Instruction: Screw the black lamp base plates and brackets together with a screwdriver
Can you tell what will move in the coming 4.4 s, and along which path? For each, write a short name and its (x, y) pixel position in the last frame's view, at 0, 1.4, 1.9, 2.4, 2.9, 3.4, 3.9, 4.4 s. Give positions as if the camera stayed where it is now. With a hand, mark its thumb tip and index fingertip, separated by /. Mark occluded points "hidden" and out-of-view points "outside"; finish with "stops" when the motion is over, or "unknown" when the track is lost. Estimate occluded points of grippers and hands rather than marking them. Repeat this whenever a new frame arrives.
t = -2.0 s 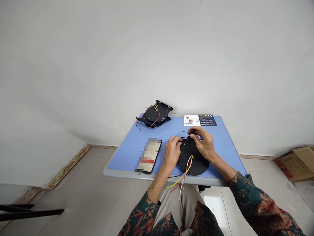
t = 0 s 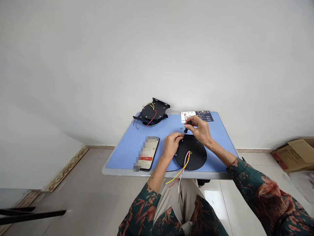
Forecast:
right hand: (185, 124)/(186, 122) (181, 125)/(184, 123) (184, 126)/(180, 126) (186, 128)/(180, 127) (185, 126)/(180, 126) (184, 128)/(180, 121) (185, 127)/(180, 122) (191, 120)/(186, 119)

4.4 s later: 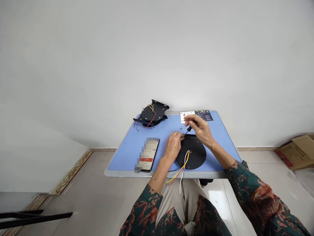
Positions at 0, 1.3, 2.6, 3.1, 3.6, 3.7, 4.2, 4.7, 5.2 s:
black-handled screwdriver: (189, 128) (178, 137) (172, 140) (173, 141) (168, 139) (169, 140) (177, 136) (207, 132) (209, 140)
left hand: (181, 138)/(184, 139) (171, 143)/(175, 141) (174, 150)/(175, 153) (174, 151)/(175, 153) (177, 150)/(173, 153) (177, 152)/(174, 154) (176, 153)/(175, 154) (172, 130)/(174, 131) (176, 139)/(175, 141)
right hand: (189, 120)/(185, 119) (176, 135)/(172, 135) (165, 131)/(165, 130) (168, 133)/(167, 132) (164, 141)/(163, 138) (166, 141)/(163, 140) (178, 128)/(176, 126) (201, 133)/(199, 133) (202, 142)/(205, 144)

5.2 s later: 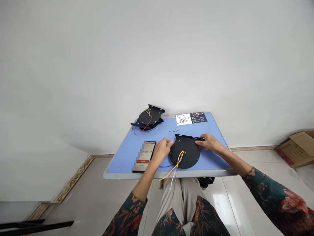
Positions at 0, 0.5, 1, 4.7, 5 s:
black lamp base with tan inner disc and wires: (185, 151) (186, 155) (187, 149) (200, 116) (200, 116)
black-handled screwdriver: (203, 140) (212, 151) (214, 154) (222, 120) (193, 126)
left hand: (171, 140)/(171, 143) (173, 144)/(173, 143) (167, 149)/(170, 149) (189, 117)/(188, 114) (149, 109)/(150, 105)
right hand: (197, 142)/(199, 144) (196, 144)/(201, 144) (200, 144)/(205, 144) (214, 114)/(213, 110) (179, 119)/(179, 118)

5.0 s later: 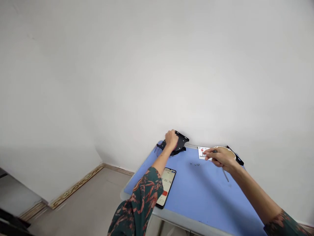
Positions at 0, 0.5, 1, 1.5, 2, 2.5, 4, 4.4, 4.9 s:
black-handled screwdriver: (222, 167) (191, 155) (199, 155) (254, 221) (250, 208) (230, 165) (221, 169) (223, 169) (220, 168)
black lamp base with bracket and long red wire: (178, 142) (175, 142) (182, 134) (212, 191) (207, 190) (209, 194) stops
left hand: (176, 136)/(176, 133) (169, 141)/(168, 142) (175, 132)/(174, 130) (199, 186)/(196, 176) (196, 190)/(192, 179) (213, 183)/(217, 178) (213, 183)/(217, 181) (217, 180)/(219, 181) (217, 178)/(219, 181)
right hand: (206, 154)/(206, 153) (181, 145)/(183, 146) (187, 143)/(195, 143) (227, 201)/(236, 202) (231, 187)/(235, 189) (230, 158)/(227, 159) (216, 166)/(216, 169) (218, 165)/(217, 161) (220, 165)/(218, 158)

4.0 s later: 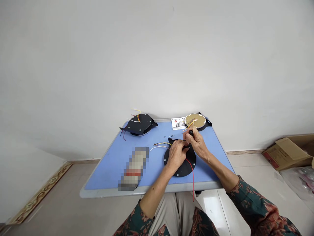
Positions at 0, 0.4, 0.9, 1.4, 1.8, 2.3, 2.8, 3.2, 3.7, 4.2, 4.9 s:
black-handled screwdriver: (190, 135) (193, 135) (190, 134) (189, 136) (190, 136) (192, 135) (191, 134) (186, 136) (205, 124) (181, 135) (178, 135)
left hand: (186, 148)/(189, 145) (189, 145)/(191, 145) (189, 143)/(191, 145) (190, 144)/(191, 146) (190, 144)/(190, 145) (190, 144)/(191, 145) (188, 145)/(191, 144) (188, 146)/(188, 142) (174, 133)/(175, 134) (159, 138)/(162, 134) (170, 145)/(174, 143)
right hand: (186, 134)/(186, 137) (187, 132)/(187, 128) (190, 132)/(188, 126) (188, 134)/(182, 131) (188, 134)/(184, 131) (189, 135)/(186, 128) (189, 134)/(186, 128) (186, 137)/(184, 132) (203, 125)/(206, 119) (180, 135)/(181, 128) (178, 136)/(177, 129)

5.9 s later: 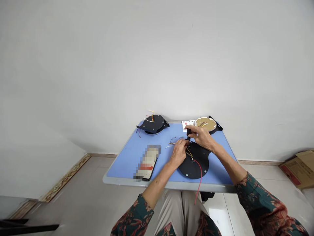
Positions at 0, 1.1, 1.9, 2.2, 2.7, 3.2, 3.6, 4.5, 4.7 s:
black lamp base with bracket and long red wire: (193, 161) (195, 159) (195, 159) (195, 159) (195, 159) (195, 159) (195, 159) (199, 164) (200, 162)
smartphone with lit screen: (148, 163) (149, 160) (121, 235) (145, 197) (147, 175) (146, 177) (135, 191) hidden hidden
left hand: (185, 146)/(190, 145) (151, 171)/(136, 159) outside/(102, 235) (148, 211)/(134, 198) (151, 179)/(141, 173) (150, 176)/(143, 174) (114, 188)/(113, 182) (190, 146)/(192, 147) (191, 146)/(192, 148)

